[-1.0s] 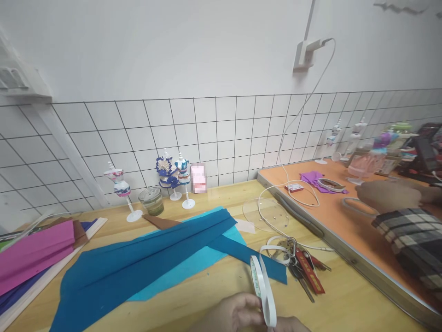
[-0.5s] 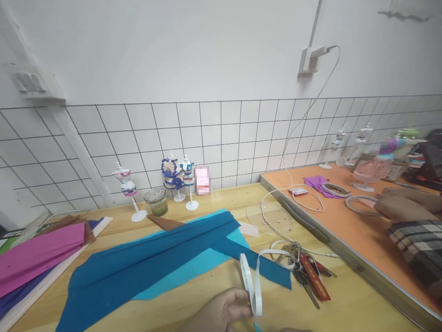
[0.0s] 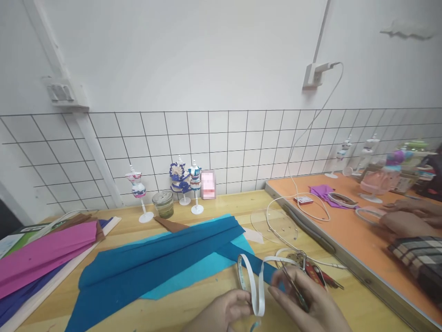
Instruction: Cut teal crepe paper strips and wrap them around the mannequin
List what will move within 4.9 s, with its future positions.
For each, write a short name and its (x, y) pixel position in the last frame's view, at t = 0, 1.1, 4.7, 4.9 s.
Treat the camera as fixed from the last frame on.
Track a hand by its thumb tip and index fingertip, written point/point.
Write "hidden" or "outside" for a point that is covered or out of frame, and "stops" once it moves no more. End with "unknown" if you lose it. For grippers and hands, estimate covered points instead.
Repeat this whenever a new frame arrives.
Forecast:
white double-sided tape roll: (249, 283) (254, 248) (233, 211) (233, 211)
small thread snips: (295, 288) (271, 232) hidden hidden
two-tone teal crepe paper strip: (255, 326) hidden hidden (213, 304)
white charging cable: (267, 213) (267, 213) (265, 214) (285, 197)
left hand: outside/(259, 303) (248, 321)/(240, 287) (225, 275)/(227, 283) (227, 266)/(229, 280)
right hand: (270, 286)/(273, 292) (254, 235)/(264, 239) (266, 224)/(269, 223) (287, 207)/(291, 207)

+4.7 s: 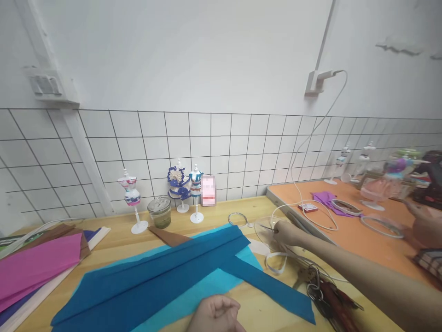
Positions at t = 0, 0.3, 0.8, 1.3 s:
small thread snips: hidden hidden (277, 329) outside
white charging cable: (273, 224) (296, 206) (281, 229) (281, 229)
left hand: (240, 304)/(239, 311) (242, 292)/(242, 307) (239, 275)/(249, 291) (283, 309)/(281, 292)
right hand: (275, 235)/(276, 233) (298, 217)/(302, 216) outside outside

